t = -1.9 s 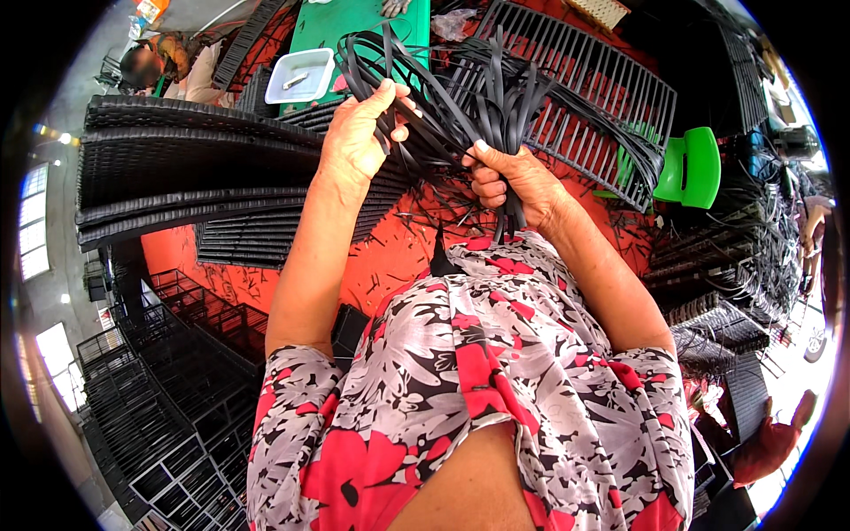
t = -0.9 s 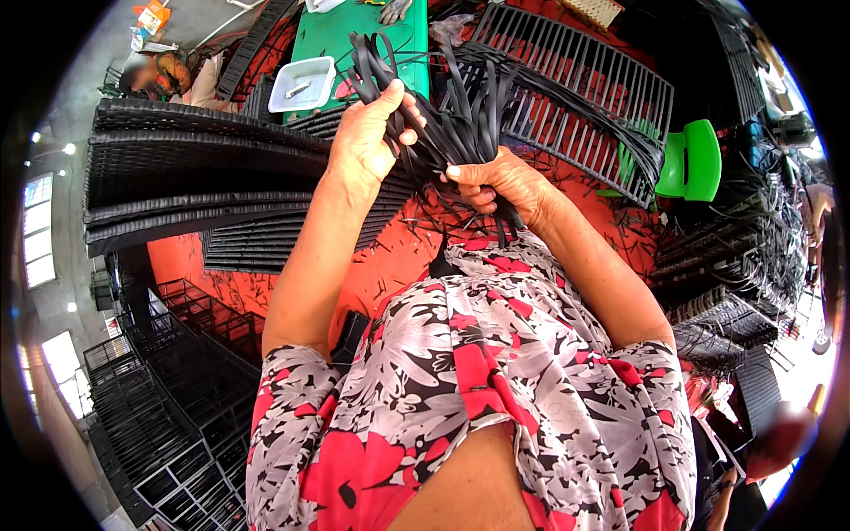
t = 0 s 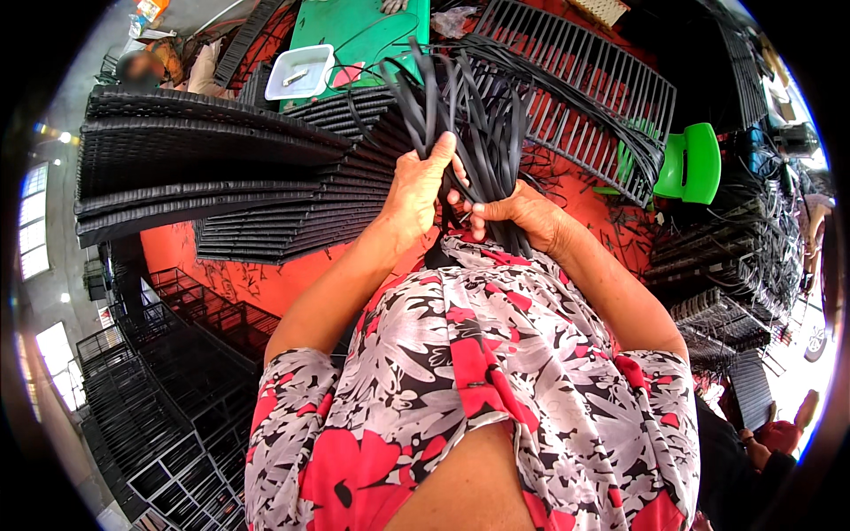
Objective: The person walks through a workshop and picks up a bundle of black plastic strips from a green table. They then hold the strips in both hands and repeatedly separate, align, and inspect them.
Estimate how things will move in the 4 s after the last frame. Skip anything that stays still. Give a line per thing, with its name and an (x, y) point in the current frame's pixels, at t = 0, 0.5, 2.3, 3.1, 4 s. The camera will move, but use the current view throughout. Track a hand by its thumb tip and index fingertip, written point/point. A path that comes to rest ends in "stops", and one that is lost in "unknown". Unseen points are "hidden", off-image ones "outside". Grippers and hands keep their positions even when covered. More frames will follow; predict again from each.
bundle of black plastic strips: (475, 139) (473, 122) (497, 107) (464, 94) (502, 94)
left hand: (450, 135)/(457, 166) (393, 89)/(410, 97) (362, 57)/(377, 63) (435, 143)/(438, 158) (326, 4)/(385, 29)
right hand: (474, 210)/(466, 196) (453, 176)/(459, 177) (497, 136)/(485, 146) (457, 142)/(457, 151) (482, 134)/(468, 129)

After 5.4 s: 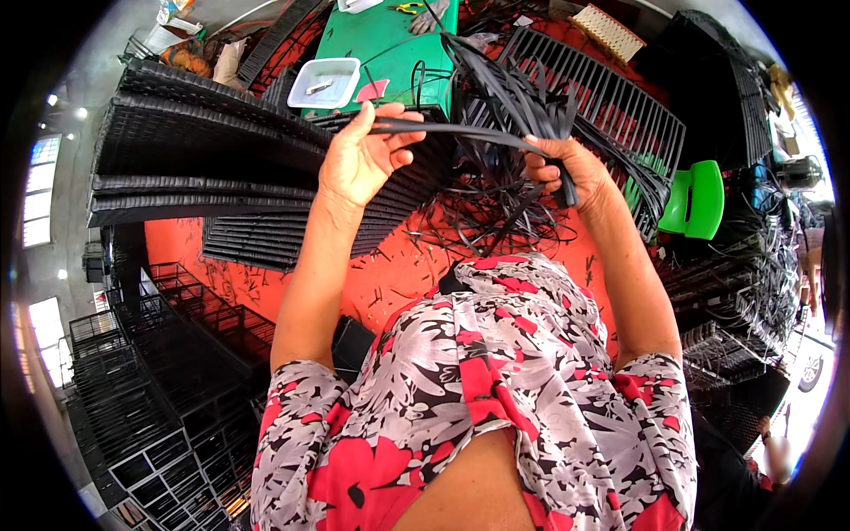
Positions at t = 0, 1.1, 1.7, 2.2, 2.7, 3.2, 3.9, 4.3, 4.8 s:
bundle of black plastic strips: (521, 113) (530, 261) (569, 252) (578, 221) (549, 241) (539, 236) (552, 232) (559, 226) (554, 237)
left hand: (365, 105)/(399, 108) (453, 71)/(452, 74) (474, 79)/(474, 72) (521, 172)/(539, 179) (512, 159)/(518, 161) (503, 239)/(499, 253) (495, 219)/(488, 222) (508, 261)/(504, 273) (481, 104)/(485, 116)
right hand: (530, 136)/(533, 145) (545, 329)/(551, 332) (541, 292)/(540, 302) (558, 245)/(548, 252) (539, 289)/(526, 290) (514, 247)/(507, 253) (540, 242)/(534, 250) (553, 215)/(546, 220) (524, 254)/(514, 243)

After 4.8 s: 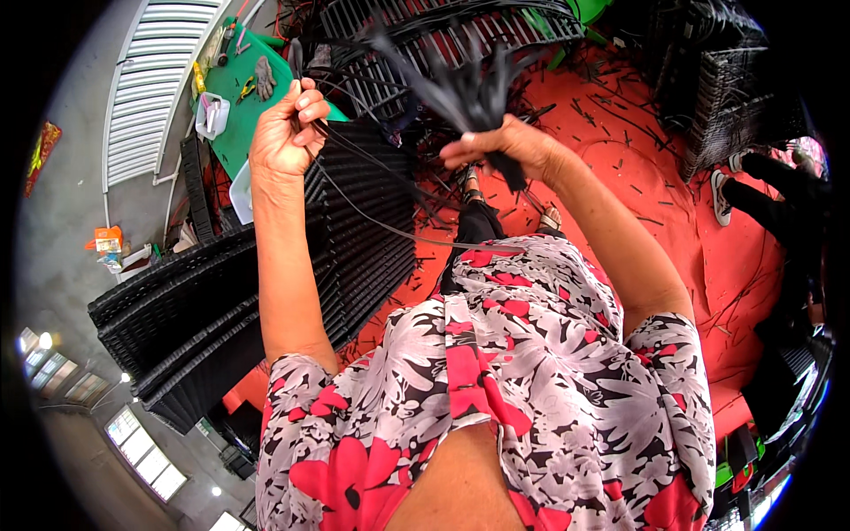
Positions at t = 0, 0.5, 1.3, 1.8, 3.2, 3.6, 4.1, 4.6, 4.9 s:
bundle of black plastic strips: (471, 96) (440, 124) (420, 135) (432, 114) (457, 63) (436, 56) (448, 27) (433, 103) (423, 123)
left hand: (294, 81)/(305, 83) (277, 70)/(285, 72) (272, 54)/(294, 52) (418, 142)/(416, 157) (398, 156)/(420, 152) (436, 168)/(454, 161) (428, 181)/(448, 177) (365, 140)/(374, 137) (362, 136)/(368, 138)
right hand: (468, 136)/(456, 139) (439, 166)/(430, 171) (428, 194)/(420, 196) (427, 160)/(426, 169) (450, 72)/(448, 79) (423, 61)/(422, 67) (441, 31)/(439, 35) (441, 145)/(437, 148) (432, 169)/(429, 176)

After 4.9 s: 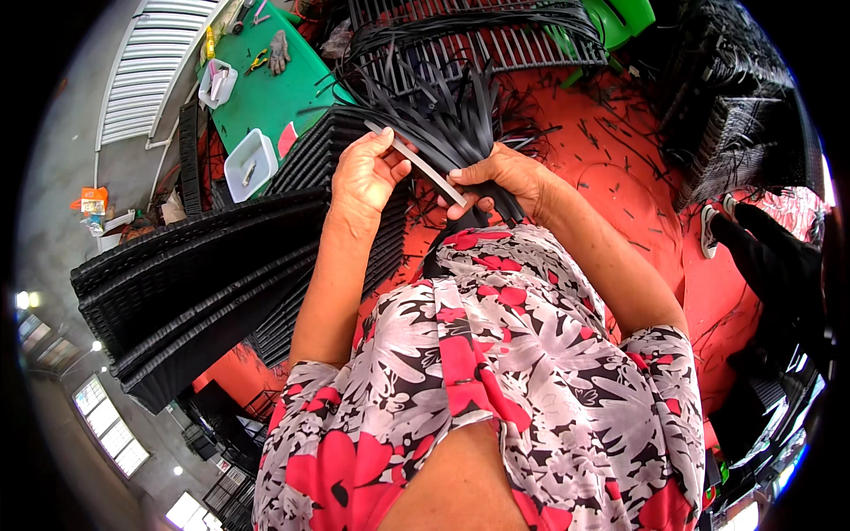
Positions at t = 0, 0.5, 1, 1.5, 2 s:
left hand: (387, 128)/(391, 131) (400, 134)/(397, 140) (417, 143)/(415, 146) (427, 147)/(424, 148) (435, 159)/(429, 163)
right hand: (456, 173)/(450, 179) (456, 168)/(448, 179) (452, 165)/(444, 167) (447, 167)/(439, 168) (447, 192)/(438, 192)

